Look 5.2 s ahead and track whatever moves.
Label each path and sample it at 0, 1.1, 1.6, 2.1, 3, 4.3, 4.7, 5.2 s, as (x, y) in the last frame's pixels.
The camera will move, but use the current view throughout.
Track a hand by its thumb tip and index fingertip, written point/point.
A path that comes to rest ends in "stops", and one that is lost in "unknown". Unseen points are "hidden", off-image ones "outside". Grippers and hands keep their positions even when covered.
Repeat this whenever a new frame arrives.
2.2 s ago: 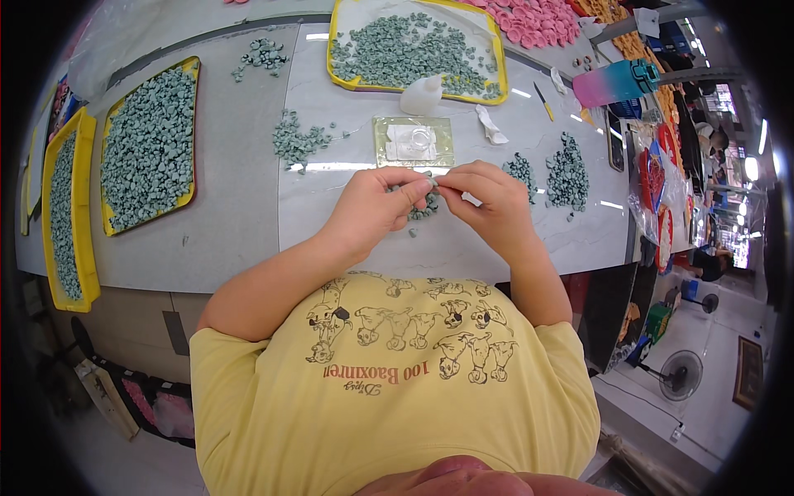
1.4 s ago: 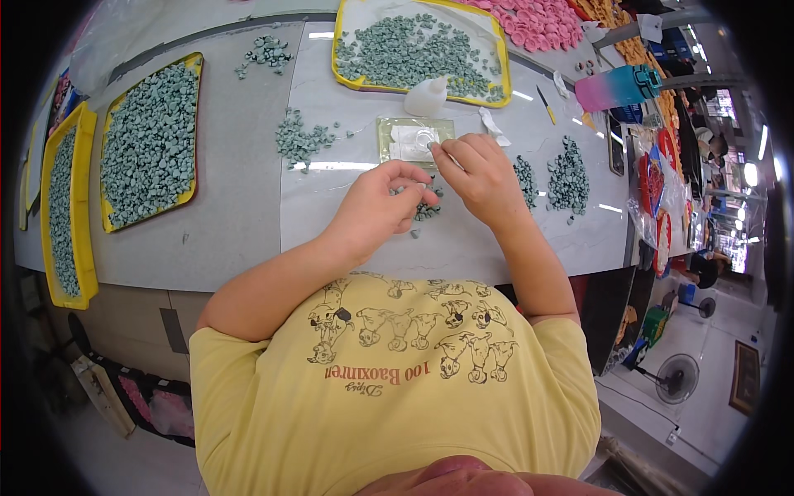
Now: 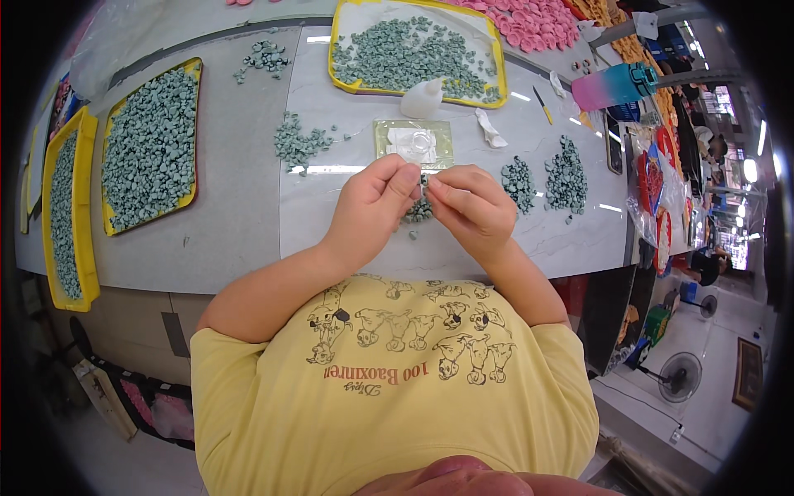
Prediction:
small teal plastic piece: hidden hidden hidden (426, 186) (426, 146) (414, 176) (431, 170) hidden
left hand: (413, 167)/(413, 194) (403, 178)/(414, 180) (413, 174)/(422, 189) (415, 188)/(417, 192) (402, 168)/(413, 164) (403, 164)/(400, 181) (408, 169)/(406, 190) (424, 189)/(404, 218)
right hand: (431, 194)/(433, 186) (498, 180)/(493, 169) (435, 186)/(430, 171) (440, 190)/(437, 181) (432, 163)/(435, 149) (424, 187)/(426, 180) (449, 178)/(443, 166) (499, 166)/(497, 156)

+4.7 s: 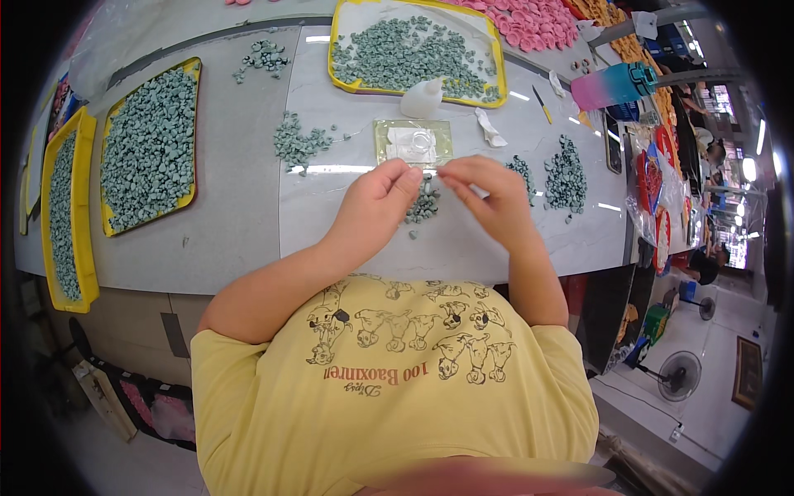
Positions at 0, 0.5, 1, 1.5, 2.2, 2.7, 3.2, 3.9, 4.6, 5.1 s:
small teal plastic piece: hidden hidden hidden (434, 185) (425, 144) (438, 141) (453, 148) (449, 160) (433, 167) (420, 173)
left hand: (415, 171)/(413, 193) (431, 191)/(411, 220) (422, 178)/(433, 195) (426, 186)/(427, 192) (404, 178)/(409, 174) (398, 172)/(403, 169) (407, 162)/(421, 163) (411, 163)/(423, 163) (404, 157)/(406, 165) (406, 156)/(401, 183)
right hand: (456, 181)/(449, 168) (503, 168)/(500, 158) (443, 186)/(437, 169) (448, 194)/(446, 180) (441, 162)/(434, 148) (445, 156)/(445, 140) (466, 152)/(458, 151) (459, 166)/(456, 161) (442, 179)/(444, 169) (434, 182)/(435, 173)

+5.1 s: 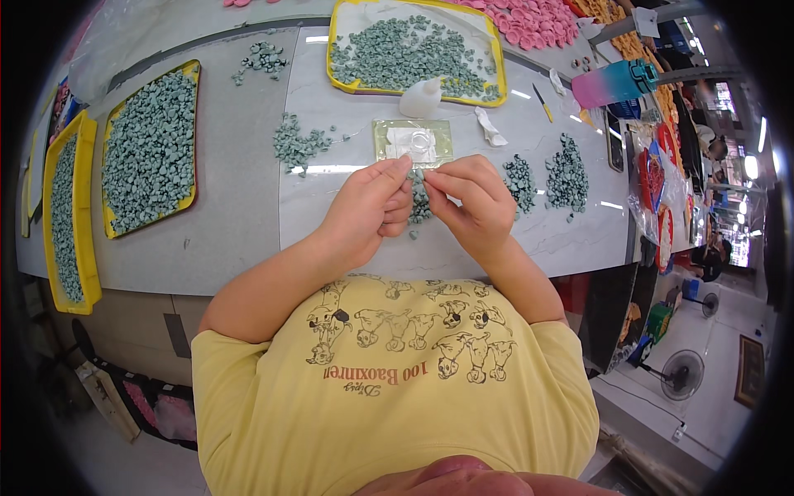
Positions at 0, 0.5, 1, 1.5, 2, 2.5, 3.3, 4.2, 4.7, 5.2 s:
small teal plastic piece: (419, 174) (417, 180) (414, 182) (430, 169) (428, 174) (421, 172) (433, 187) hidden hidden hidden
left hand: (405, 157)/(401, 184) (407, 162)/(406, 187) (410, 173)/(405, 188) (418, 172)/(421, 188) (416, 177)/(414, 189) (409, 168)/(402, 192) (411, 160)/(409, 186) (395, 164)/(398, 181) (494, 196)/(495, 209) (475, 193)/(478, 196)
right hand: (434, 183)/(435, 174) (425, 193)/(429, 184) (414, 193)/(420, 188) (436, 182)/(442, 170) (434, 186)/(435, 170) (433, 188)/(427, 165) (441, 199)/(440, 187) (414, 243)/(398, 230) (514, 215)/(517, 196) (522, 230)/(519, 220)

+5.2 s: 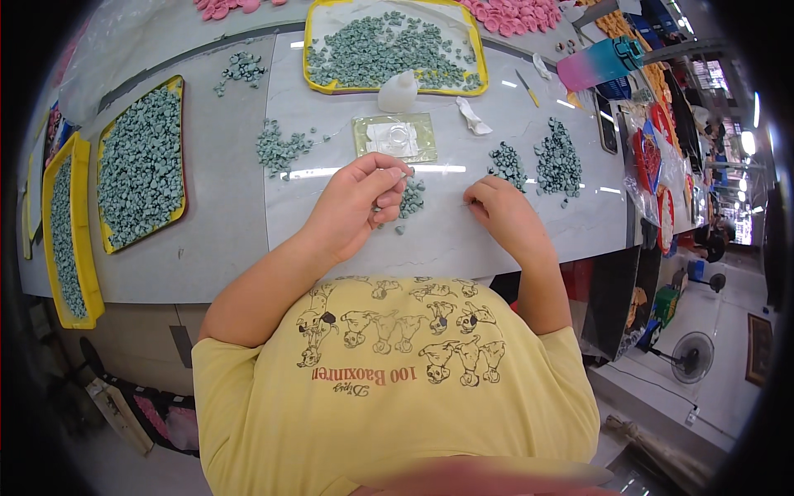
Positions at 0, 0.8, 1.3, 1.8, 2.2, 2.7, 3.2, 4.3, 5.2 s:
small teal plastic piece: hidden (412, 168) (400, 168) (376, 137) (376, 137) (382, 154) (368, 174) (356, 177) hidden
left hand: (399, 169)/(403, 172) (403, 170)/(412, 180) (388, 170)/(398, 174) (371, 179)/(382, 171) (367, 171)/(371, 173) (354, 153)/(352, 182) (352, 158)/(342, 189) (346, 155)/(348, 192) (442, 136)/(457, 150)
right hand: (477, 208)/(471, 197) (416, 177)/(418, 162) (415, 176)/(412, 165) (399, 161)/(383, 138) (394, 156)/(380, 139) (389, 162)/(389, 165) (379, 190)/(375, 177) (366, 192)/(362, 179) (536, 193)/(528, 184)

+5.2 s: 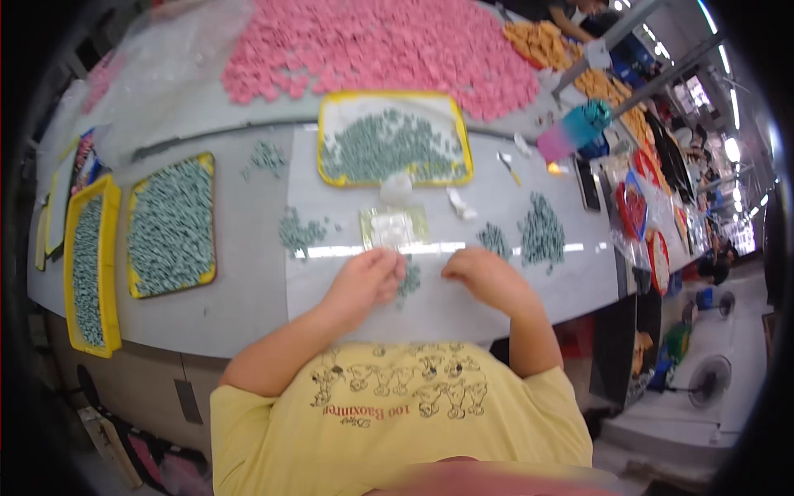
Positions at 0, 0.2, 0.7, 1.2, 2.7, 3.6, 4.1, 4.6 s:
small teal plastic piece: hidden hidden hidden hidden (401, 259) (359, 287) (352, 290) (356, 285)
left hand: (402, 259)/(410, 265) (488, 290)/(497, 305) (601, 329)/(600, 335) (529, 306)/(534, 314) (376, 271)/(381, 264) (349, 276)/(339, 300) (344, 281)/(345, 304) (350, 279)/(353, 295)
right hand: (465, 281)/(458, 277) (540, 314)/(537, 306) (618, 345)/(624, 334) (552, 325)/(561, 314) (420, 274)/(408, 261) (372, 295)/(365, 291) (363, 299)/(355, 299) (366, 294)/(361, 286)

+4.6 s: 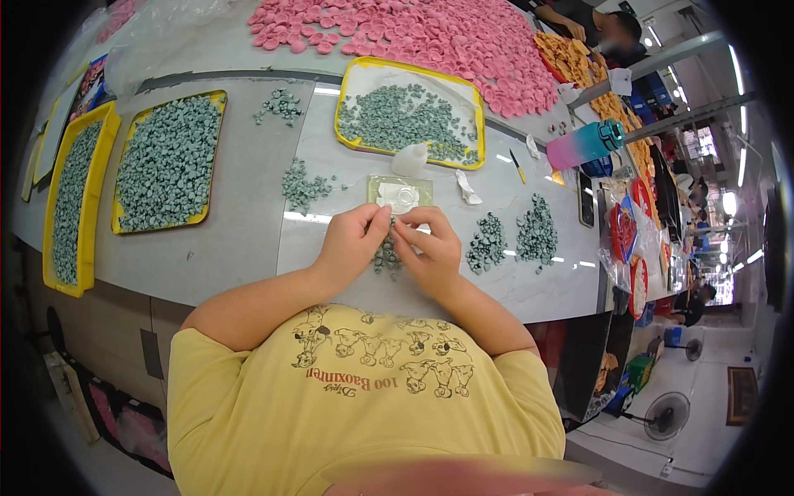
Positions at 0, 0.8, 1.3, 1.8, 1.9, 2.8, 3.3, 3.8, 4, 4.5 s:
small teal plastic piece: hidden hidden hidden (411, 194) (409, 194) (403, 208) (402, 214) (403, 214) (407, 217) (498, 209)
left hand: (388, 211)/(383, 232) (397, 204)/(405, 208) (401, 217)/(405, 225) (388, 211)/(392, 207) (389, 210)/(390, 209) (386, 204)/(387, 214) (391, 210)/(392, 221) (395, 213)/(392, 221) (400, 217)/(394, 224) (404, 222)/(410, 217)
right hand: (401, 232)/(401, 220) (474, 219)/(473, 207) (415, 230)/(416, 219) (425, 213)/(420, 198) (423, 213)/(416, 197) (409, 213)/(409, 214) (412, 227)/(411, 217) (410, 225)/(412, 217) (416, 229)/(415, 220) (502, 210)/(504, 206)

